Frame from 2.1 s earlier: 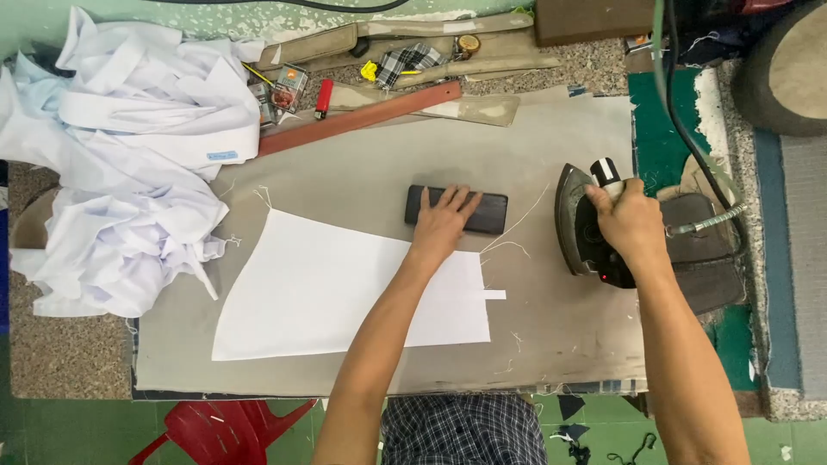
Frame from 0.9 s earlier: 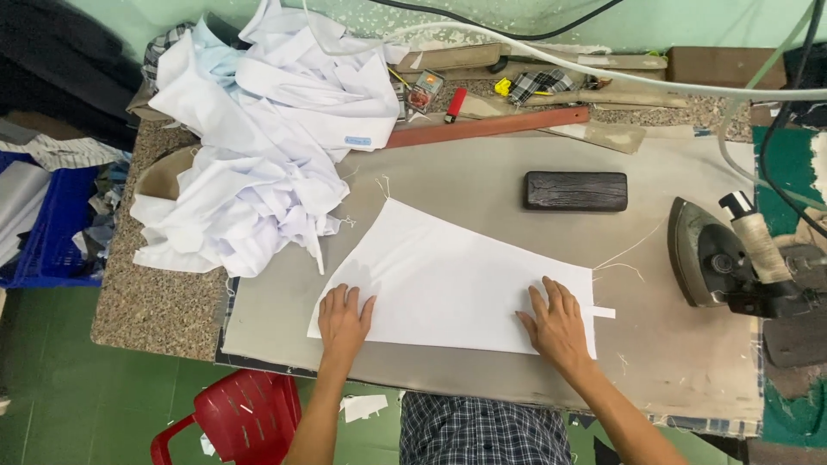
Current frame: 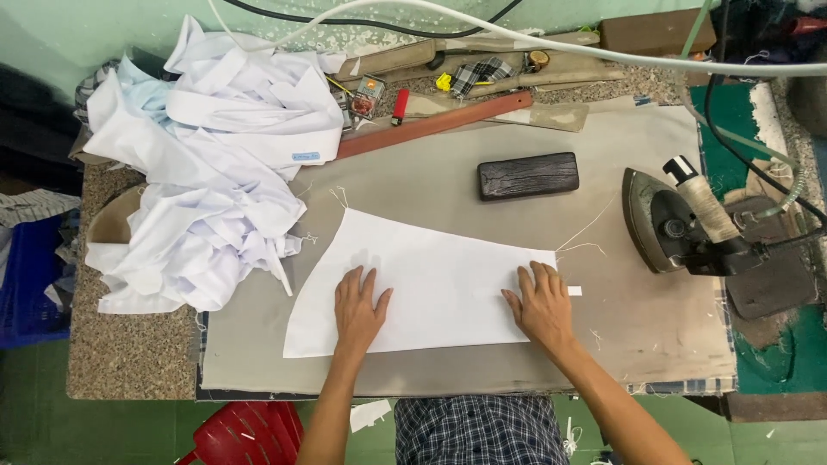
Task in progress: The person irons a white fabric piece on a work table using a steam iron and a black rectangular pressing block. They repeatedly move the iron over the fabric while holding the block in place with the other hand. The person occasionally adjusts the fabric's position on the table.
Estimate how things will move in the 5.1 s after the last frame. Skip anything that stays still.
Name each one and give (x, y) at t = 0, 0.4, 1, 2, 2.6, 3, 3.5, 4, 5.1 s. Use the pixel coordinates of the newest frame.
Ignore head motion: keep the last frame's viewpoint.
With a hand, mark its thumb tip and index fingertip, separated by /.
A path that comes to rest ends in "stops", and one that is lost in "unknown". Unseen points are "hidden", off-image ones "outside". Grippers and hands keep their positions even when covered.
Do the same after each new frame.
steam iron: (681, 226) (681, 226) (681, 226) (681, 226) (674, 228) (594, 230) (428, 328) (357, 344) (373, 346)
black rectangular pressing block: (527, 176) (527, 176) (527, 176) (511, 203) (567, 288) (560, 294) (560, 294) (560, 294) (559, 263)
left hand: (389, 289)/(374, 269) (390, 285)/(378, 258) (381, 266)/(361, 240) (516, 226)/(510, 192) (590, 317)/(560, 283) (451, 301)/(426, 277) (363, 318)/(346, 298) (266, 345)/(244, 335) (564, 320)/(563, 326)
right hand: (506, 291)/(521, 269) (490, 293)/(496, 263) (492, 291)/(500, 262) (668, 270)/(688, 242) (682, 207)/(697, 205) (580, 214)/(583, 180) (412, 340)/(406, 312) (337, 360)/(346, 332) (344, 360)/(357, 334)

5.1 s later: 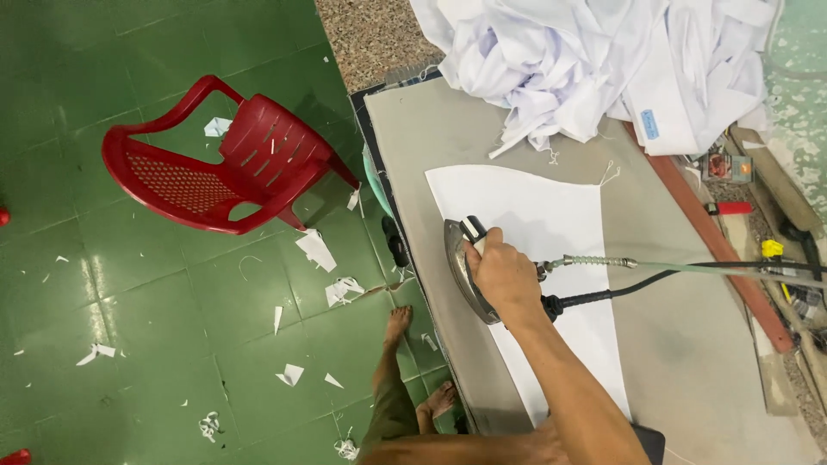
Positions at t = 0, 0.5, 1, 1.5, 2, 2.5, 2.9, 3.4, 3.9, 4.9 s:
steam iron: (488, 271) (465, 221) (434, 177) (426, 161) (421, 155) (416, 138) (441, 102) (525, 195) (517, 165) (699, 303)
black rectangular pressing block: (643, 444) (505, 314) (485, 285) (485, 278) (483, 278) (469, 236) (453, 202) (419, 149) (436, 158) (584, 194)
left hand: (564, 458)/(562, 461) (493, 324)/(530, 318) (476, 298)/(514, 289) (483, 297)/(514, 284) (481, 300)/(513, 281) (480, 263)/(483, 238) (474, 221)/(481, 201) (419, 183)/(428, 155) (426, 194)/(444, 169) (567, 225)/(587, 204)
right hand: (466, 246)/(493, 250) (439, 198)/(469, 198) (409, 155)/(439, 155) (400, 142)/(431, 131) (396, 133)/(426, 126) (387, 120)/(416, 112) (413, 95)/(444, 87) (502, 177)/(532, 179) (490, 149)/(510, 155) (705, 262)/(725, 282)

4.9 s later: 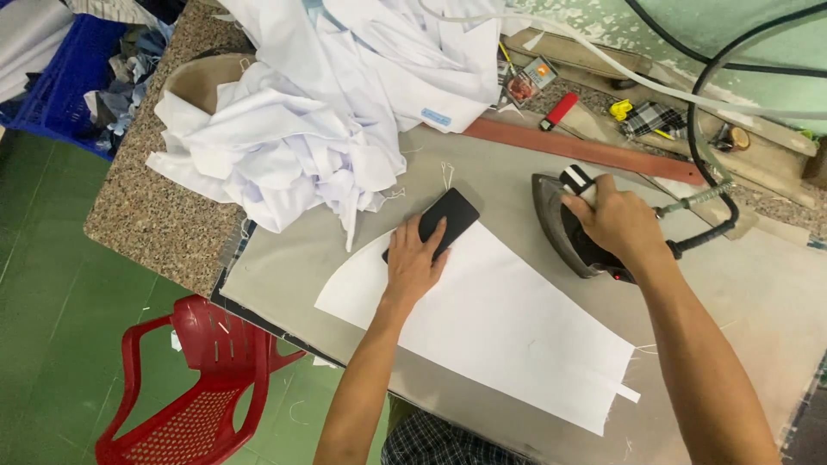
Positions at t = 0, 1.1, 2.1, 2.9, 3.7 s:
steam iron: (594, 230) (593, 261) (518, 293) (646, 358) (756, 451)
black rectangular pressing block: (434, 227) (381, 266) (391, 279) (509, 282) (618, 346)
left hand: (450, 251)/(448, 223) (393, 275)/(388, 255) (407, 298)/(404, 268) (500, 303)/(538, 273) (594, 363)/(649, 337)
right hand: (568, 198)/(600, 193) (554, 243)/(576, 213) (488, 284)/(505, 276) (617, 356)/(630, 346) (740, 428)/(770, 420)

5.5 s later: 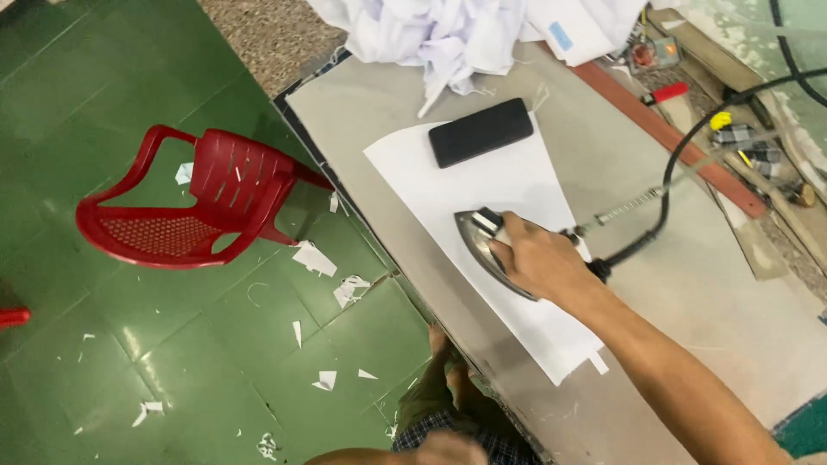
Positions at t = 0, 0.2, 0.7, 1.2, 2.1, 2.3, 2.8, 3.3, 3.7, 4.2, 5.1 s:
steam iron: (514, 256) (438, 211) (459, 250) (524, 324) (575, 391) (588, 398) (576, 388) (577, 382) (573, 373) (552, 347) (630, 458)
black rectangular pressing block: (481, 132) (481, 132) (481, 132) (481, 132) (481, 132) (481, 132) (481, 132) (477, 150) (450, 242) (459, 236) (539, 338)
left hand: outside (557, 376)/(547, 346) (601, 381)/(599, 359) (620, 420)/(618, 395) (698, 372)/(653, 337) (670, 374)/(645, 363) (579, 268)/(587, 249) (480, 173)/(487, 141) (435, 256)/(476, 239) (437, 254)/(481, 234) (513, 348)/(566, 340)
right hand: (496, 245)/(508, 228) (405, 196)/(428, 193) (429, 237)/(452, 232) (492, 311)/(513, 306) (549, 390)/(559, 383) (544, 390)/(554, 381) (535, 384)/(566, 378) (539, 386)/(564, 378) (546, 372)/(558, 348) (527, 330)/(547, 335) (613, 436)/(636, 450)

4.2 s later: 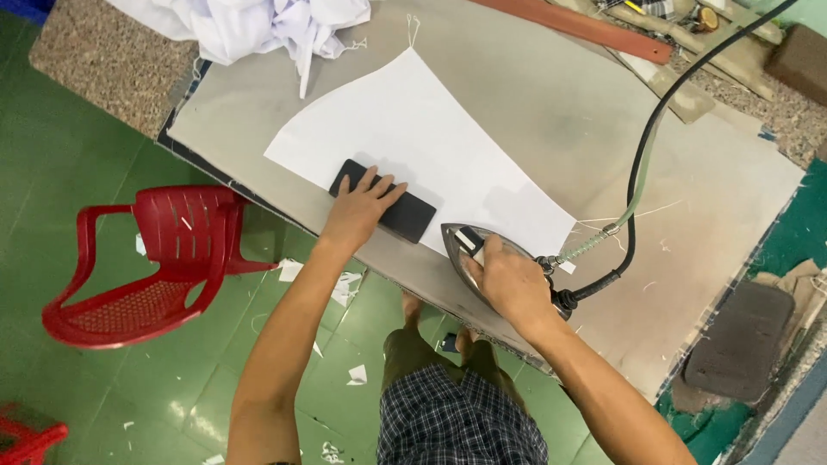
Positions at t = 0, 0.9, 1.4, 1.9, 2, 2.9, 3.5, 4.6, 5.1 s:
steam iron: (498, 269) (608, 340) (663, 324) (661, 325) (661, 324) (631, 301) (476, 223) (516, 221) (539, 234)
black rectangular pressing block: (382, 200) (494, 264) (515, 286) (392, 206) (439, 235) (501, 133) (408, 179) (416, 183) (416, 184)
left hand: (367, 226)/(402, 189) (472, 283)/(517, 256) (476, 298)/(542, 275) (383, 227)/(408, 189) (430, 258)/(459, 221) (501, 157)/(522, 125) (398, 198)/(431, 182) (405, 205)/(440, 186) (405, 205)/(441, 186)
right hand: (467, 263)/(491, 260) (584, 326)/(612, 330) (646, 362)/(711, 337) (635, 371)/(689, 342) (635, 373)/(692, 342) (636, 288)/(675, 275) (479, 195)/(497, 218) (530, 195)/(535, 222) (557, 204)/(560, 233)

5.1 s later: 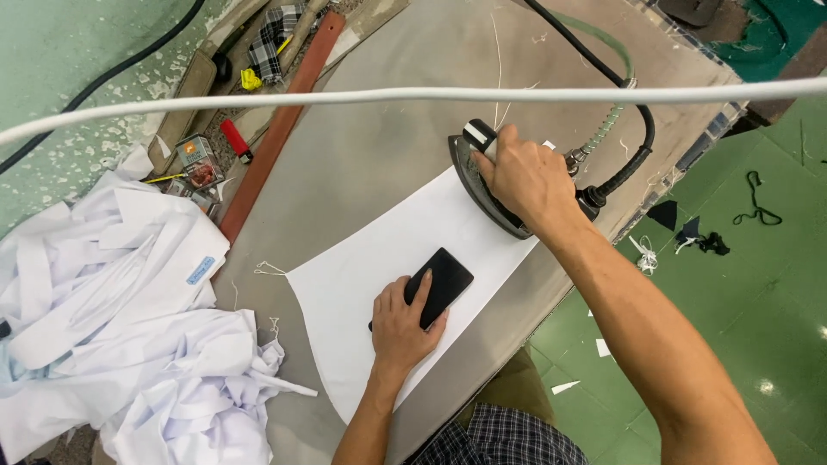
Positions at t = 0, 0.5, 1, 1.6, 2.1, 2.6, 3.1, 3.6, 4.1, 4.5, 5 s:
steam iron: (507, 183) (536, 160) (548, 144) (557, 133) (591, 74) (588, 42) (360, 283) (339, 285) (420, 214) (453, 176) (518, 110)
black rectangular pressing block: (424, 294) (425, 295) (425, 295) (432, 269) (491, 160) (374, 272) (343, 422) (338, 396) (370, 326) (384, 295) (417, 234)
left hand: (443, 311)/(432, 272) (444, 311)/(433, 271) (445, 311)/(432, 270) (452, 283)/(437, 247) (518, 173)/(505, 139) (400, 270)/(374, 251) (368, 408)/(335, 405) (363, 384)/(335, 371) (391, 305)/(356, 310) (411, 289)/(376, 265) (440, 248)/(414, 205)
right hand: (477, 160)/(510, 158) (505, 129)/(537, 127) (522, 122)/(551, 117) (532, 112)/(566, 99) (561, 49)/(601, 25) (563, 19)/(580, 15) (346, 327)/(349, 286) (318, 319)/(327, 286) (418, 233)/(414, 216) (453, 198)/(444, 178) (511, 128)/(507, 104)

